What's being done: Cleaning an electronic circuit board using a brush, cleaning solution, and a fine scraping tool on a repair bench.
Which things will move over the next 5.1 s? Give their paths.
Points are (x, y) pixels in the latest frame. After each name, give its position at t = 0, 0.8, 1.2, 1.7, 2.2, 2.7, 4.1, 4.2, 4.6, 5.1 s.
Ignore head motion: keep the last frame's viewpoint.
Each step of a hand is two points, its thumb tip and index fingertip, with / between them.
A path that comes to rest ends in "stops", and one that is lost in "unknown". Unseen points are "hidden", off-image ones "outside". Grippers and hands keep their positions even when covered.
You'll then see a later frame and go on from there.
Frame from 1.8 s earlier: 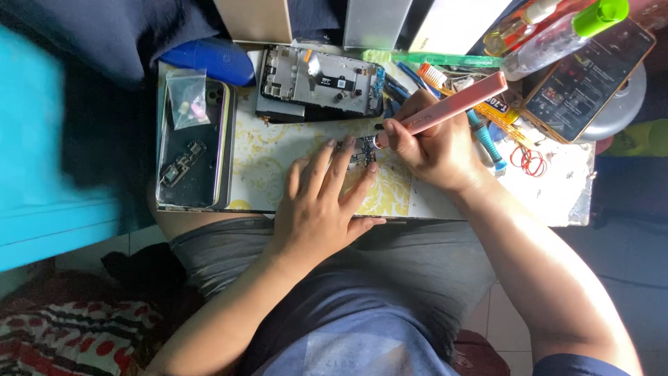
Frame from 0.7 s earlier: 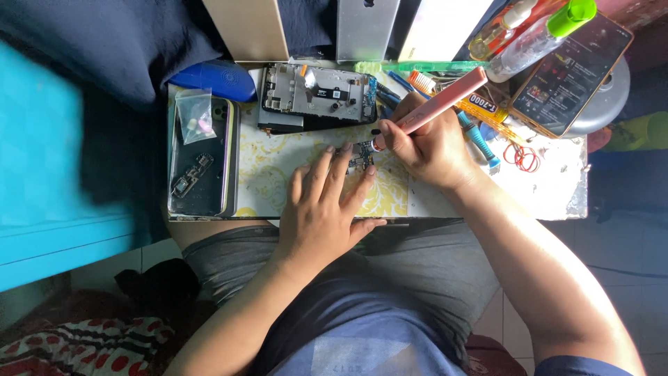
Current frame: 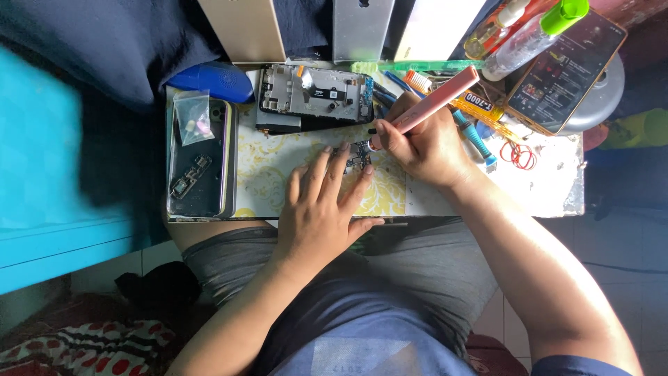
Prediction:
pink pen-shaped scraping tool: (426, 108) (426, 105) (427, 103) (424, 103) (428, 100) (427, 100) (432, 97) (428, 96) (431, 95) (437, 93)
right hand: (376, 125)/(384, 131) (375, 121)/(386, 125) (377, 116)/(385, 121) (375, 119)/(384, 125) (378, 118)/(382, 125) (378, 117)/(383, 127) (386, 110)/(393, 123) (384, 112)/(392, 124) (388, 110)/(396, 124) (391, 107)/(398, 122)

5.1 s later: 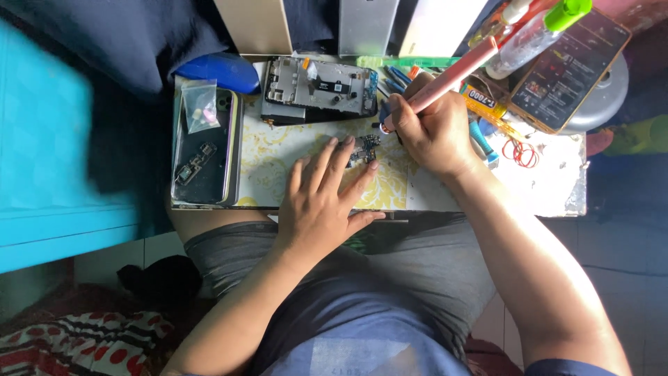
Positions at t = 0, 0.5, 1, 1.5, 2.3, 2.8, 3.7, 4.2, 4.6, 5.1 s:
pink pen-shaped scraping tool: (440, 86) (436, 88) (434, 93) (431, 93) (429, 98) (433, 96) (420, 101) (424, 97) (426, 97) (432, 94)
left hand: (387, 216)/(380, 162) (388, 215)/(381, 163) (387, 215)/(383, 164) (389, 213)/(378, 162) (388, 213)/(379, 162) (388, 212)/(364, 170) (391, 210)/(356, 171) (391, 211)/(354, 176) stops
right hand: (394, 99)/(402, 114) (393, 102)/(403, 121) (388, 106)/(395, 133) (386, 109)/(383, 132) (382, 116)/(381, 139) (386, 113)/(383, 137) (379, 122)/(378, 144) (381, 119)/(379, 142) (382, 118)/(382, 142) (388, 112)/(382, 139)

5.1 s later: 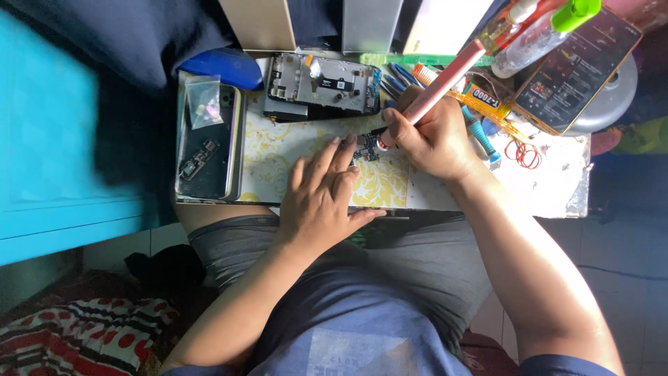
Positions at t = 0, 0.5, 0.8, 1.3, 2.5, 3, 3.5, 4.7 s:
right hand: (387, 112)/(381, 139) (386, 113)/(393, 127) (388, 109)/(393, 124) (390, 102)/(395, 117) (399, 107)/(391, 131) (395, 107)/(401, 120) (394, 108)/(399, 120) (386, 110)/(392, 125)

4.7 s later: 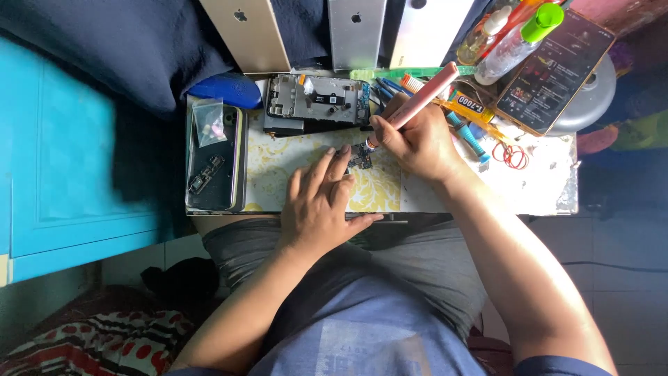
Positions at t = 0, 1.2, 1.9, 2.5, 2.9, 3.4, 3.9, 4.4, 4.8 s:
pink pen-shaped scraping tool: (413, 106) (414, 106) (429, 101) (512, 125) (459, 153) (445, 148) stops
orange toothbrush: (463, 113) (463, 113) (463, 113) (463, 113) (463, 113) (463, 113) (429, 99) (397, 196) (380, 186)
left hand: (382, 214)/(354, 181) (382, 213)/(352, 182) (382, 213)/(351, 184) (380, 218)/(350, 184) (387, 230)/(355, 174) (357, 198)/(339, 164) (364, 197)/(347, 162) (370, 217)/(352, 171) (369, 212)/(350, 171)
right hand: (373, 121)/(381, 135) (371, 121)/(379, 131) (390, 117)/(389, 128) (502, 142)/(491, 129) (456, 173)/(473, 155) (458, 125)/(458, 111) (393, 131)/(448, 111) (394, 210)/(397, 185) (385, 208)/(374, 180)

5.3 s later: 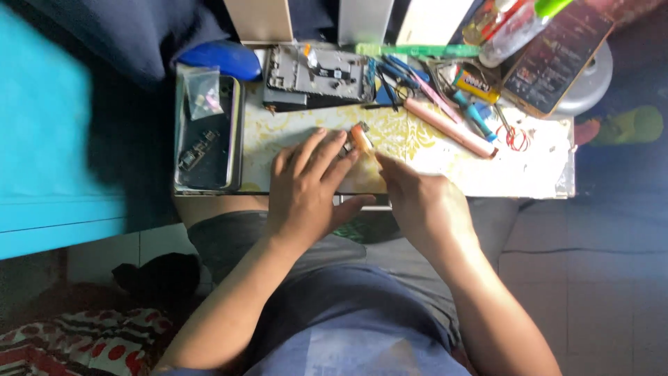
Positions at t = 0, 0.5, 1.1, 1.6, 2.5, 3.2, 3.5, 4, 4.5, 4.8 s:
small blue circuit board: (356, 139) (358, 143) (360, 141) (401, 163) (398, 164) (373, 147) (357, 133) (360, 134) stops
orange toothbrush: (384, 169) (390, 167) (431, 149) (459, 149) (451, 147) (451, 147) (451, 147) (409, 164) (396, 164) (389, 164)
left hand: (369, 201)/(358, 154) (376, 195)/(360, 158) (362, 151)/(366, 120) (411, 182)/(398, 146) (402, 181)/(397, 152) (375, 168)/(369, 142) (356, 142)/(350, 125) (368, 183)/(359, 146) (364, 203)/(358, 148) (370, 200)/(358, 148)
right hand: (386, 180)/(381, 160) (397, 177)/(392, 156) (433, 158)/(428, 142) (415, 178)/(423, 160) (414, 177)/(419, 155) (391, 161)/(391, 138) (432, 161)/(450, 148) (413, 188)/(400, 162) (403, 186)/(390, 159) (394, 190)/(383, 163)

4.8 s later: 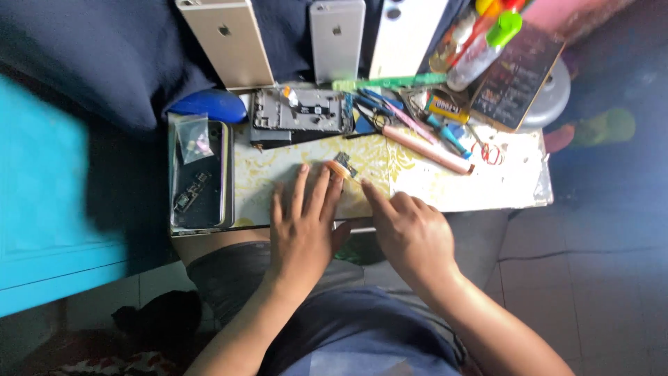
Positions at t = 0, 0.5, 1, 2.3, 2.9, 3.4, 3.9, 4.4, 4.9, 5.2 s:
orange toothbrush: (372, 190) (390, 178) (390, 178) (384, 173) (351, 209) (325, 206) (321, 213) (325, 215) (329, 212) (331, 208)
clear spray bottle with green cap: (483, 52) (483, 52) (479, 68) (289, 216) (287, 220) (272, 201) (270, 212) (280, 221) (282, 213) (282, 202)
left hand: (358, 225)/(341, 177) (356, 227)/(345, 182) (352, 239)/(338, 197) (319, 226)/(267, 173) (302, 228)/(296, 195) (277, 215)/(281, 179) (272, 228)/(282, 189) (284, 236)/(293, 193) (289, 229)/(297, 188) (296, 212)/(289, 176)
right hand: (380, 214)/(366, 188) (503, 64)/(546, 39) (500, 49)/(513, 37) (376, 193)/(384, 159) (355, 216)/(355, 205) (331, 214)/(323, 199) (326, 221)/(318, 206) (335, 221)/(326, 207) (334, 220)/(326, 203) (339, 216)/(334, 202)

